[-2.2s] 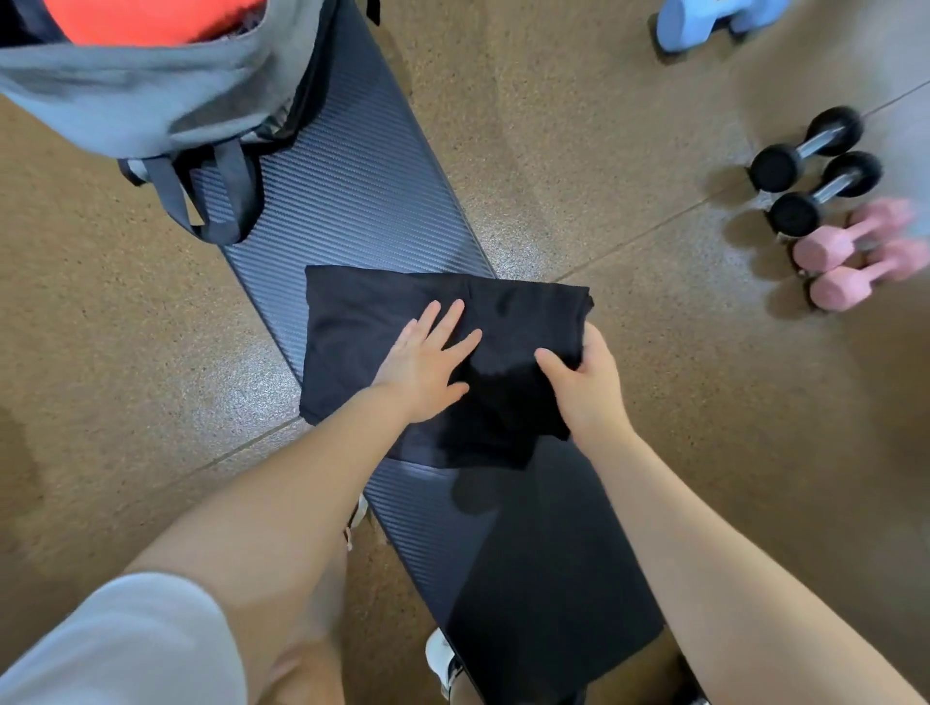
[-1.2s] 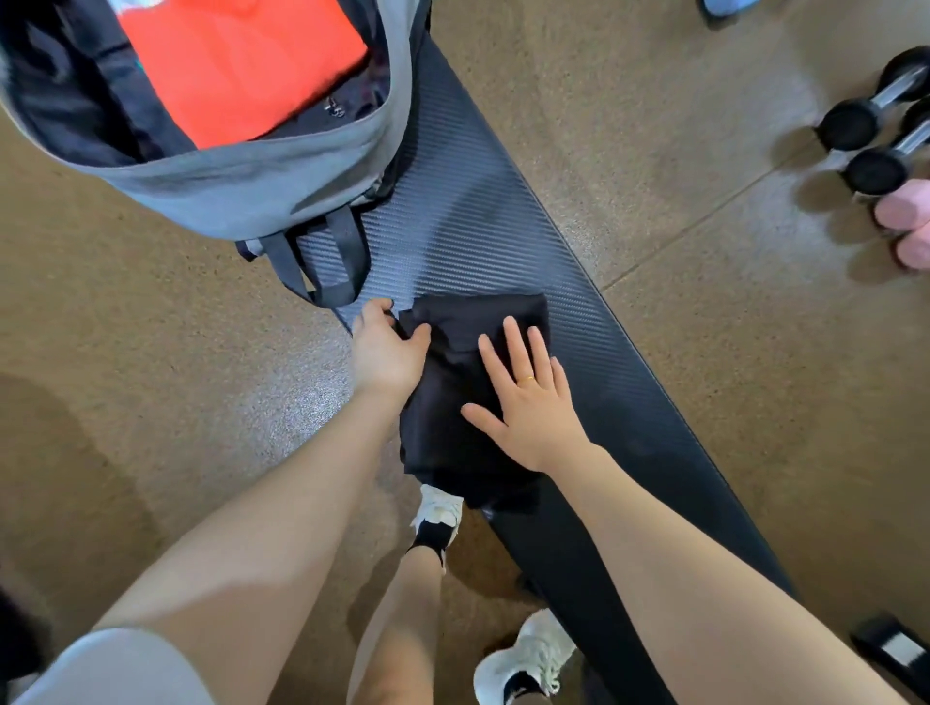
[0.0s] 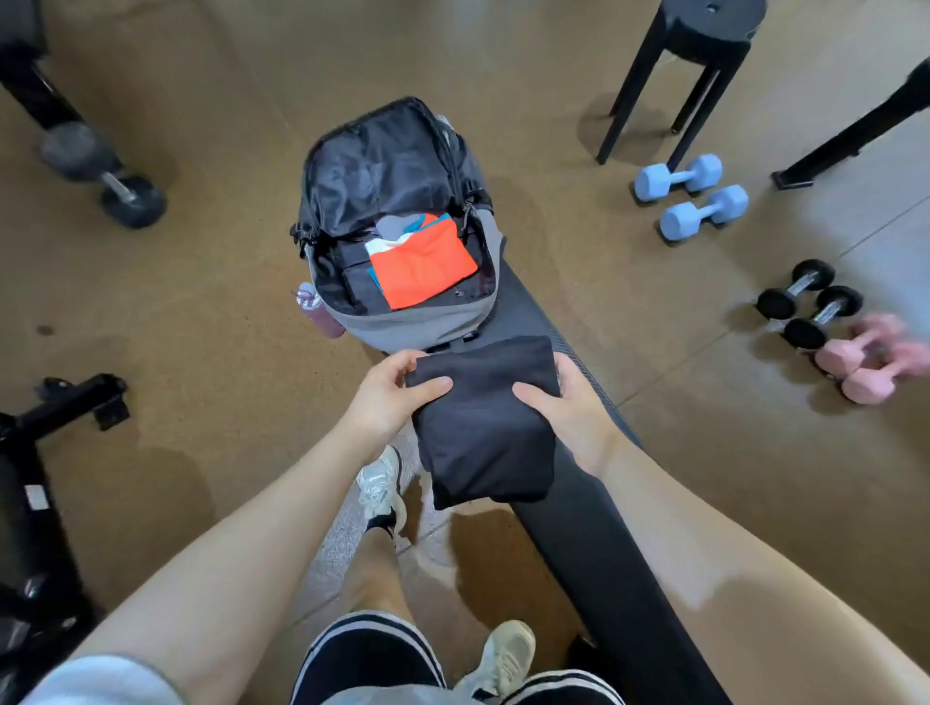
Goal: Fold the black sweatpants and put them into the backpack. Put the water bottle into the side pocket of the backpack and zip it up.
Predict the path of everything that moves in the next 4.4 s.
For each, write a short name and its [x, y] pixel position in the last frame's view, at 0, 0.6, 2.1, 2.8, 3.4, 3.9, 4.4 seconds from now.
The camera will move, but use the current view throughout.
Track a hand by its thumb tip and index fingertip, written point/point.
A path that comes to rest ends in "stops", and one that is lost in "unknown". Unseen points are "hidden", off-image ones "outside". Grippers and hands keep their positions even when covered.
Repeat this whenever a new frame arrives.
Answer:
black sweatpants: [485, 419] [376, 214] [430, 233] [367, 201] hidden hidden hidden
gray and black backpack: [400, 233] [400, 233] [417, 234] [437, 275] [398, 202] [424, 242] [418, 224]
left hand: [447, 386]/[440, 374] [368, 193]/[363, 191] [440, 269]/[453, 264] [325, 154]/[316, 151] [357, 185]/[382, 181] [364, 243]/[374, 230] [241, 212]/[256, 209]
right hand: [513, 383]/[517, 359] [411, 198]/[418, 191] [489, 294]/[488, 298] [365, 143]/[362, 153] [392, 118]/[403, 135] [463, 309]/[465, 327] [297, 211]/[302, 222]

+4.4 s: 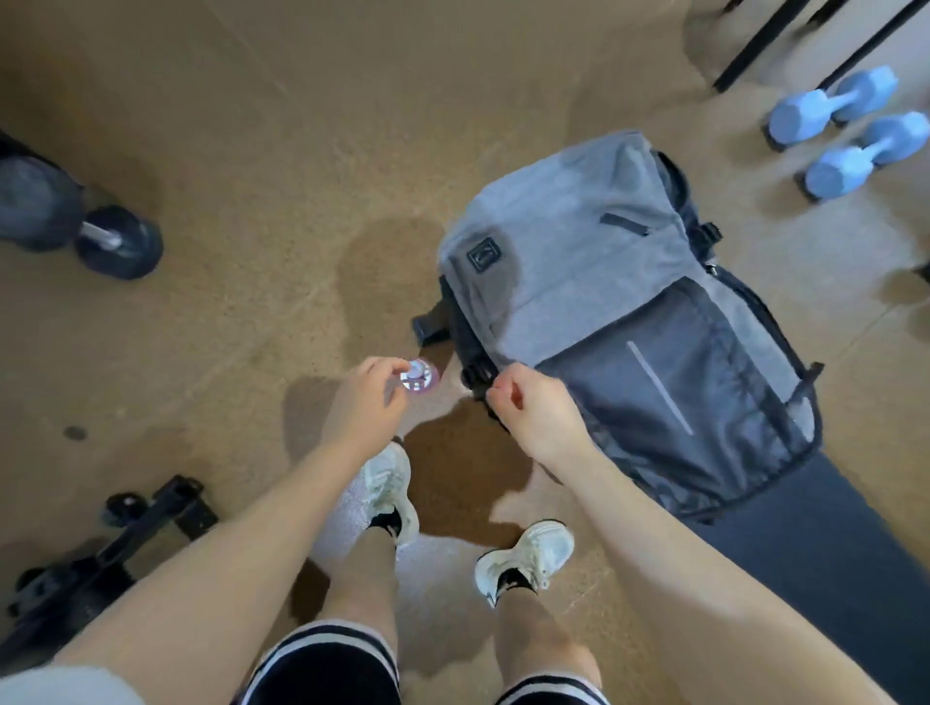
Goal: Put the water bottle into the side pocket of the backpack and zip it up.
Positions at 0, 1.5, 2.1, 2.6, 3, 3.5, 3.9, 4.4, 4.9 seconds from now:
gray and black backpack: [625, 320] [625, 320] [625, 320] [625, 320] [630, 320] [609, 324] [627, 305] [638, 289] [634, 287]
pink water bottle: [418, 376] [484, 310] [816, 326] [845, 292] [775, 316] [770, 311] [778, 299] [749, 291] [720, 283]
left hand: [395, 384]/[405, 365] [392, 356]/[422, 251] [714, 291]/[829, 249] [767, 246]/[806, 205] [707, 259]/[700, 227] [670, 268]/[669, 232] [692, 216]/[683, 213] [708, 209]/[705, 216] [714, 214]/[690, 214]
right hand: [496, 387]/[506, 402] [550, 336]/[578, 291] [837, 325]/[857, 274] [814, 286]/[860, 239] [744, 310]/[775, 272] [732, 308]/[762, 266] [738, 296]/[768, 254] [707, 313]/[735, 258] [687, 277]/[715, 248]

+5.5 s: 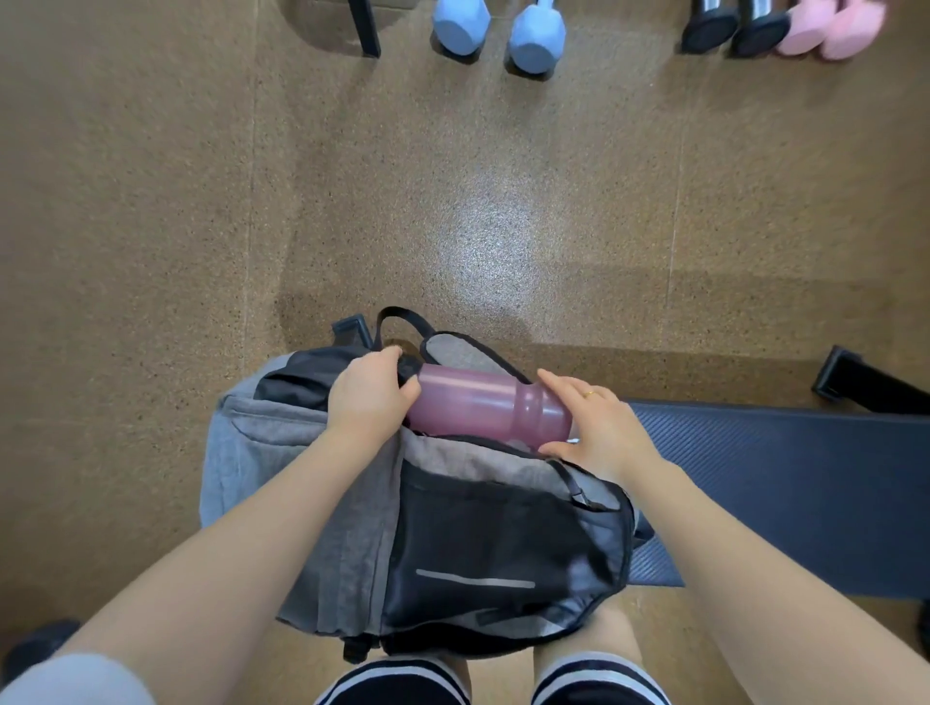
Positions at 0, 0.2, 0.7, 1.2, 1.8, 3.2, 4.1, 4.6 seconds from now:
gray and black backpack: [414, 501] [414, 496] [410, 498] [411, 500] [408, 497] [411, 509] [391, 496] [395, 494]
pink water bottle: [494, 408] [488, 402] [489, 397] [459, 395] [443, 393] [419, 385] stops
left hand: [413, 371]/[397, 357] [407, 355]/[400, 340] [419, 372]/[411, 355] [410, 361]/[406, 343] [417, 362]/[409, 333] [417, 528]/[441, 516] [408, 436]/[392, 430] [400, 439]/[406, 431]
right hand: [536, 449]/[542, 366] [533, 438]/[532, 368] [525, 439]/[536, 366] [482, 431]/[502, 365] [473, 419]/[523, 395] [466, 515]/[469, 509] [437, 423]/[452, 413] [440, 411]/[453, 419]

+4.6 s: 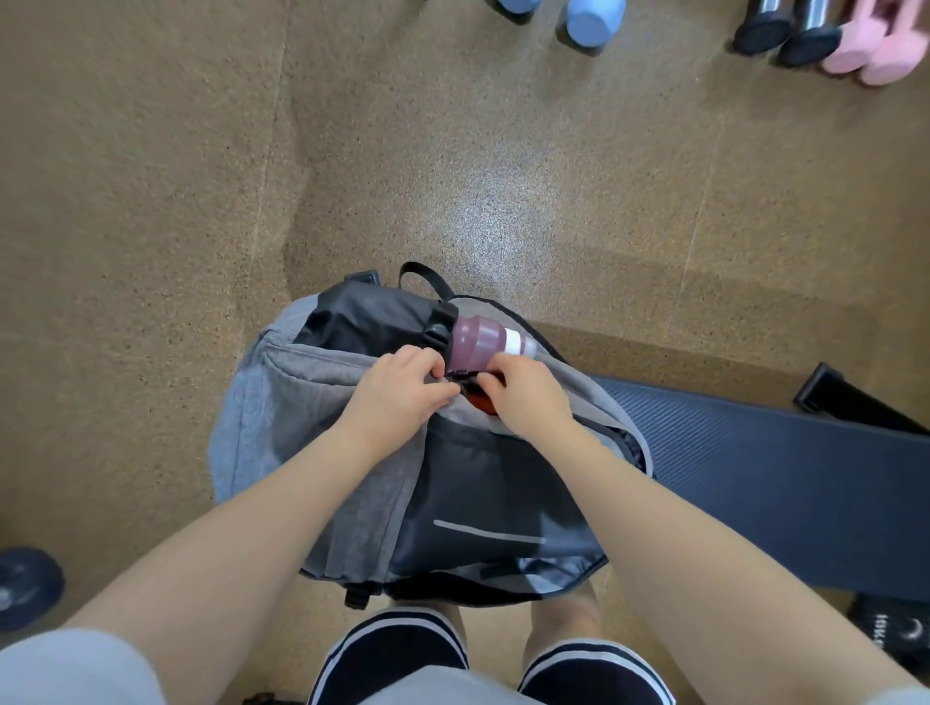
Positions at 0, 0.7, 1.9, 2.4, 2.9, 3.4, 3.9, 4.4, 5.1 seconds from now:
gray and black backpack: [421, 448] [428, 448] [485, 480] [464, 484] [431, 470] [442, 493] [442, 524] [437, 526] [408, 502]
left hand: [443, 392]/[445, 386] [527, 418]/[533, 396] [623, 426]/[621, 417] [599, 528]/[623, 501] [614, 477]/[620, 465] [577, 574]/[586, 605] [596, 601]/[606, 604] [507, 629]/[508, 626] [424, 637]/[422, 628]
right hand: [483, 370]/[493, 380] [609, 393]/[610, 399] [692, 477]/[673, 465] [658, 532]/[660, 521] [636, 559]/[635, 553] [614, 610]/[619, 605] [630, 588]/[606, 571] [647, 585]/[626, 585] [537, 610]/[524, 594]

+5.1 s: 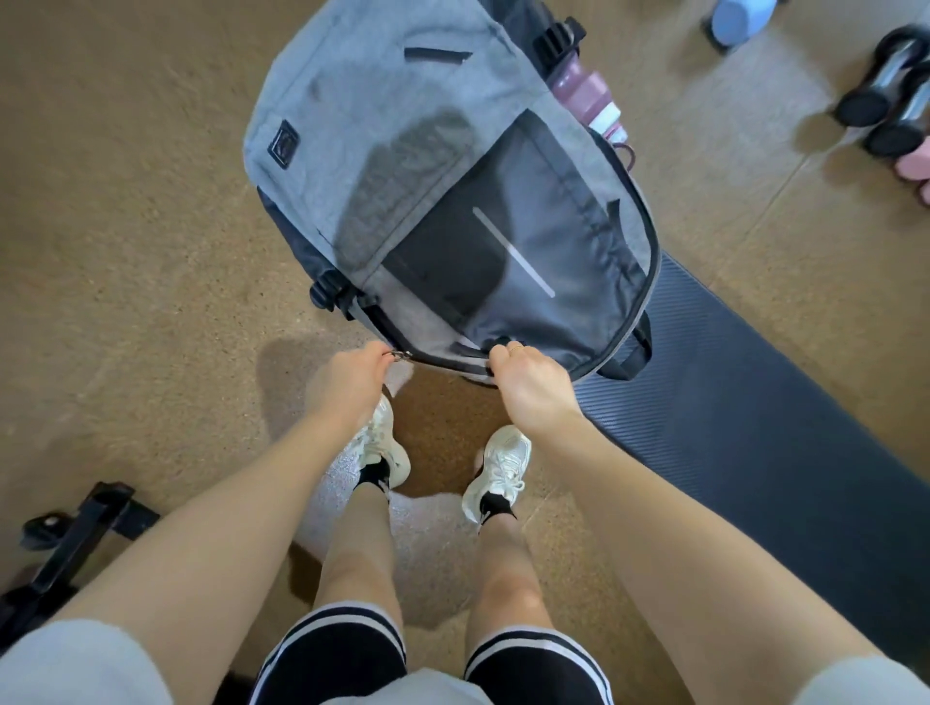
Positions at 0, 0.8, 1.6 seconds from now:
left hand: [387, 347]/[382, 353] [336, 287]/[324, 301] [549, 403]/[541, 363]
right hand: [513, 367]/[502, 357] [410, 322]/[416, 290] [632, 279]/[650, 284]

